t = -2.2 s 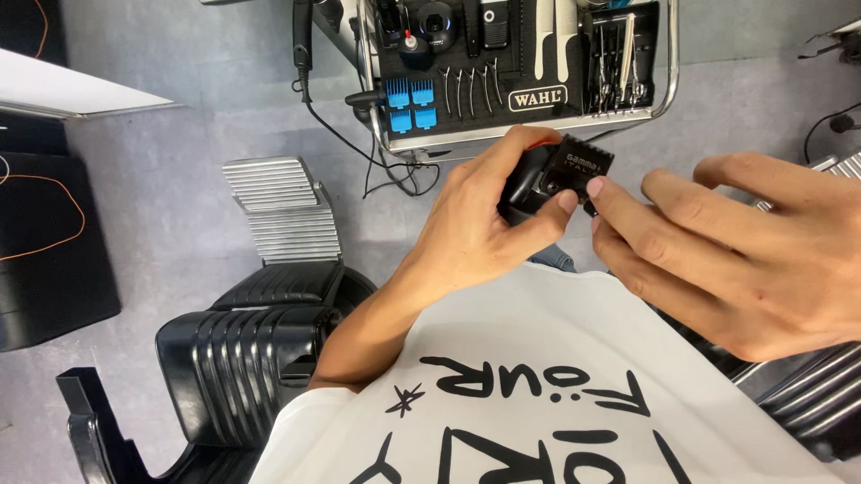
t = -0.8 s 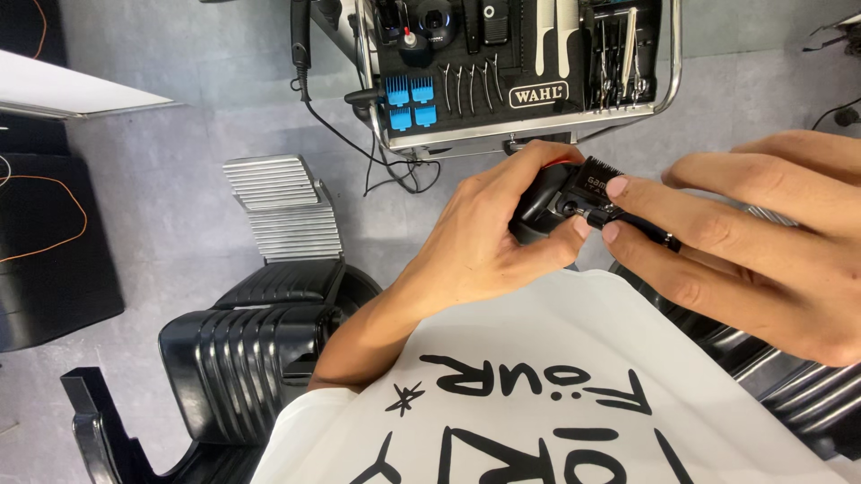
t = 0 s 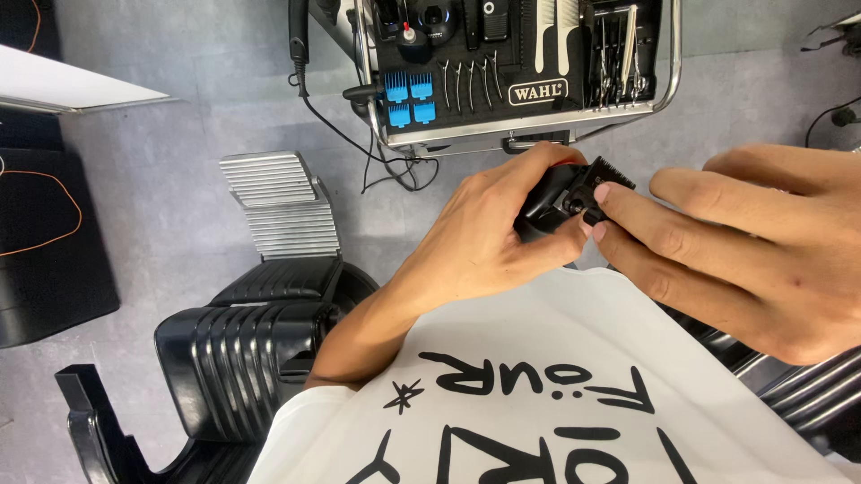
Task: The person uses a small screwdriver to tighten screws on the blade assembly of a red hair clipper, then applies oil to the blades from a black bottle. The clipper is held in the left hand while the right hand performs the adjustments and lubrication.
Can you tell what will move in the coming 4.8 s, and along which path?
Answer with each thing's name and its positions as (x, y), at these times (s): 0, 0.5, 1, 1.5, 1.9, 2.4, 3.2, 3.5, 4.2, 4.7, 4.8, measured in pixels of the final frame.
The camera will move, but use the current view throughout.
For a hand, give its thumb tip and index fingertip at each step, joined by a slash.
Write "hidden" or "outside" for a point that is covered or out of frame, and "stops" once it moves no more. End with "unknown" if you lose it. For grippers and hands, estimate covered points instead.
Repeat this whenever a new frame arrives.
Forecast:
red and black hair clipper: (562, 198) (557, 197) (558, 196) (561, 183) (616, 151) (654, 229) (687, 264) (691, 270) (686, 267) (678, 267) (679, 269)
small black screwdriver: (596, 219) (593, 224) (596, 228) (725, 170) hidden hidden (607, 306) (601, 296) (588, 272) (580, 275) (579, 275)
left hand: (580, 232)/(577, 174) (582, 226)/(575, 165) (570, 228)/(574, 167) (595, 217)/(565, 143) (610, 213)/(583, 94) (601, 273)/(600, 149) (596, 268)/(572, 191) (621, 312)/(584, 222) (629, 303)/(593, 169) (632, 296)/(584, 204) (635, 298)/(586, 204)
right hand: (660, 259)/(609, 220) (650, 253)/(606, 211) (643, 223)/(603, 207) (700, 165)/(690, 141) (616, 223)/(620, 158) (590, 273)/(632, 213) (771, 217)/(615, 292) (749, 219)/(635, 283) (749, 218)/(630, 280) (751, 219)/(628, 284) (751, 217)/(632, 289)

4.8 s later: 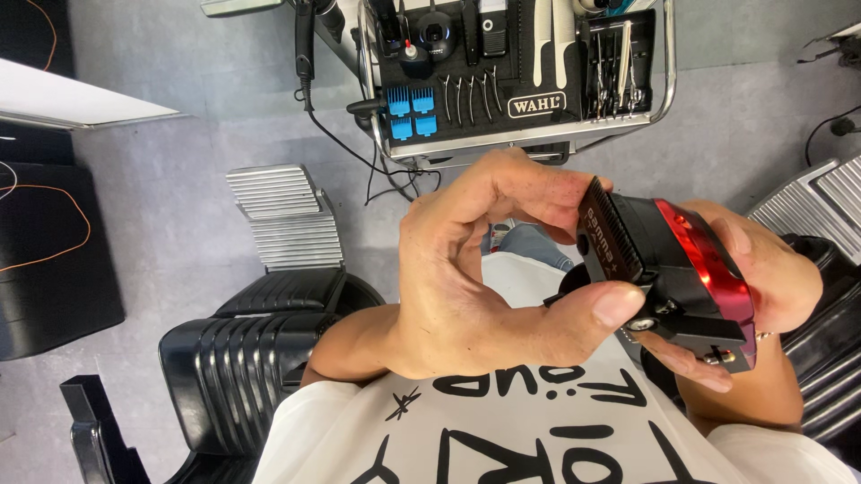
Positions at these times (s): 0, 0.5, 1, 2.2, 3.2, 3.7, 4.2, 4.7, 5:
red and black hair clipper: (669, 274) (669, 268) (667, 269) (678, 263) (602, 156) (533, 182) (556, 183) (551, 184) (560, 186)
small black screwdriver: (574, 281) (575, 275) (575, 274) (580, 274) (698, 122) (716, 188) (614, 210) (617, 201) (617, 199)
left hand: (623, 302)/(575, 212) (616, 296)/(584, 194) (615, 294)/(587, 194) (637, 293)/(599, 203) (586, 213)/(555, 108) (548, 163)/(541, 141) (569, 207)/(558, 143) (571, 206)/(552, 151) (573, 210)/(558, 153)
right hand: (739, 224)/(626, 296) (735, 222)/(622, 284) (730, 222)/(619, 283) (698, 246)/(622, 280) (565, 192)/(653, 127) (694, 204)/(719, 216) (658, 202)/(628, 180) (653, 218)/(609, 183) (638, 213)/(604, 188)

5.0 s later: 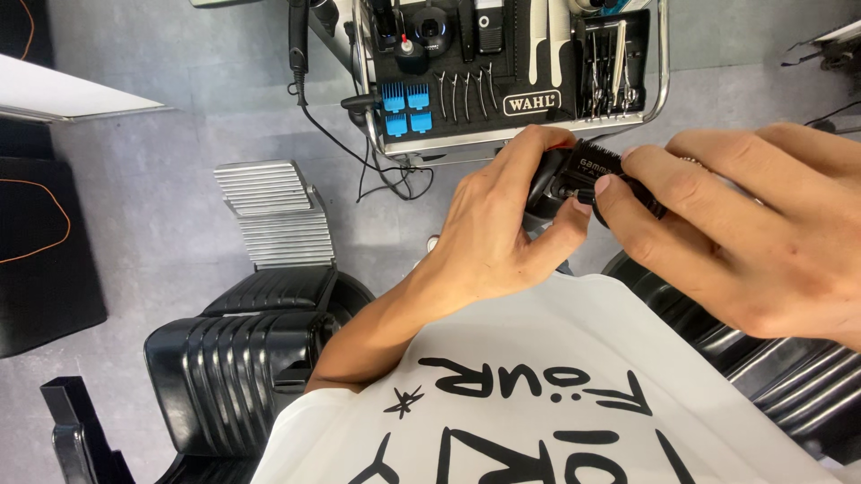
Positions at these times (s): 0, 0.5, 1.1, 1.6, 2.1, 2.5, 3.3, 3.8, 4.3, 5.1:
red and black hair clipper: (565, 181) (567, 183) (564, 184) (563, 185) (549, 181) (552, 179) (558, 189) (558, 187) (548, 167) (663, 254)
small black screwdriver: (624, 194) (589, 212) (586, 215) (586, 213) (634, 203) (623, 213) (603, 227) (606, 227) (660, 165) (605, 244)
left hand: (578, 206)/(563, 148) (577, 207)/(566, 149) (570, 211)/(567, 149) (570, 208)/(566, 153) (567, 197)/(551, 152) (568, 194)/(549, 141) (571, 209)/(559, 158) (574, 205)/(563, 153) (576, 175)/(550, 122) (570, 219)/(563, 125)
right hand: (645, 208)/(612, 183) (630, 206)/(607, 177) (628, 206)/(606, 177) (623, 211)/(609, 187) (685, 205)/(629, 171) (651, 223)/(627, 192) (647, 237)/(624, 201) (648, 224)/(626, 197) (701, 189)/(658, 145) (744, 273)/(593, 242)

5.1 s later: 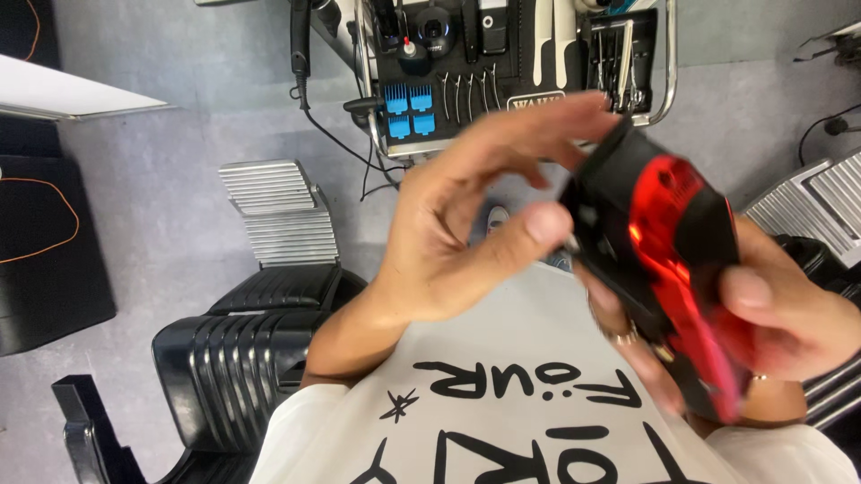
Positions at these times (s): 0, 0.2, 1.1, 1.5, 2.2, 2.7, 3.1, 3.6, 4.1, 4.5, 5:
red and black hair clipper: (659, 255) (699, 280) (695, 273) (701, 281) (698, 276) (605, 158) (526, 178) (557, 187) (556, 194) stops
small black screwdriver: (603, 245) (591, 262) (578, 266) (584, 273) (583, 267) (675, 117) (654, 166) (630, 212) (606, 227) (591, 234) (590, 233)
left hand: (563, 221)/(557, 127) (608, 282)/(602, 173) (657, 304)/(612, 208) (665, 314)/(619, 218) (649, 305)/(621, 205) (592, 201)/(564, 106) (560, 171)/(521, 124) (580, 210)/(554, 157) (572, 225)/(561, 170) (581, 229)/(565, 164) (580, 232)/(565, 169)
right hand: (740, 275)/(590, 243) (776, 306)/(605, 293) (780, 281)/(653, 297) (746, 283)/(626, 305) (785, 296)/(640, 290) (572, 195)/(640, 119) (615, 204)/(641, 185) (656, 203)/(647, 184) (641, 251)/(596, 217) (649, 241)/(597, 206) (655, 239)/(604, 204)

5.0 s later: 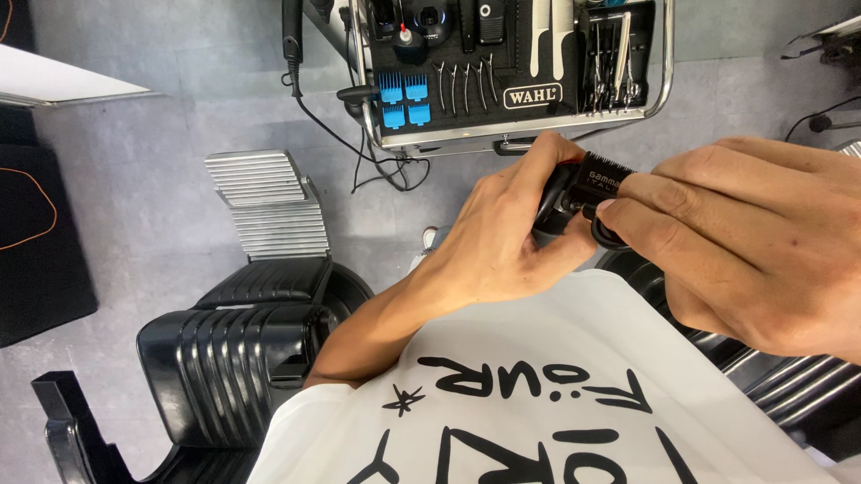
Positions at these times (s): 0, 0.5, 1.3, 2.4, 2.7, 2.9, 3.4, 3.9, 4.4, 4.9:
red and black hair clipper: (569, 192) (569, 192) (590, 131) (689, 247) (684, 249) (684, 252) (686, 252) (684, 243) stops
small black screwdriver: (607, 229) (605, 224) (649, 119) (588, 265) (585, 269) (585, 270) (588, 266) (587, 260) stops
left hand: (594, 227)/(579, 163) (584, 223)/(575, 164) (597, 167)/(547, 61) (654, 289)/(625, 195) (651, 289)/(623, 195) (652, 288)/(624, 195) (653, 286)/(628, 190) (644, 282)/(629, 171) (658, 280)/(637, 181) (657, 280)/(631, 188)
right hand: (673, 234)/(623, 199) (677, 230)/(626, 191) (574, 213)/(619, 132) (703, 338)/(639, 273) (706, 333)/(653, 263) (697, 338)/(644, 262) (703, 339)/(650, 271) (692, 335)/(633, 280) (695, 331)/(632, 268) (697, 329)/(629, 272)

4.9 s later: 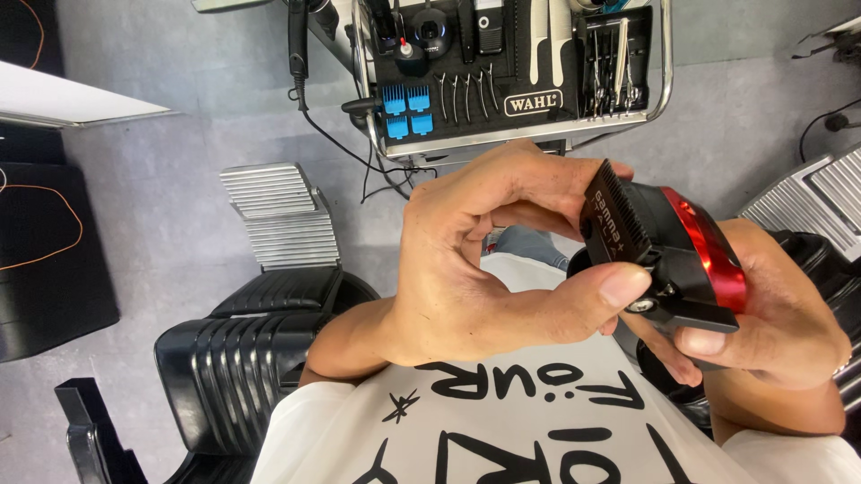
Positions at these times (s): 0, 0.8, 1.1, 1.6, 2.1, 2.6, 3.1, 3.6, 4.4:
red and black hair clipper: (665, 249) (632, 171) (608, 169) (555, 159) (562, 183) (561, 188) (558, 190) (555, 193) (588, 185)
small black screwdriver: (580, 262) (565, 173) (539, 182) (723, 159) (662, 191) (627, 201) (588, 196) (584, 198) (628, 205)
left hand: (629, 287)/(601, 197) (605, 221)/(567, 110) (584, 178)/(578, 102) (567, 171)/(559, 117) (605, 200)/(584, 156) (599, 213)/(581, 161) (591, 213)/(579, 168) (593, 218)/(578, 170) (620, 226)/(612, 125)
right hand: (683, 335)/(618, 278) (621, 205)/(577, 189) (581, 228)/(565, 191) (692, 165)/(723, 125) (674, 208)/(633, 195) (665, 249)/(609, 208) (650, 258)/(600, 214) (642, 256)/(596, 217) (665, 208)/(633, 184)

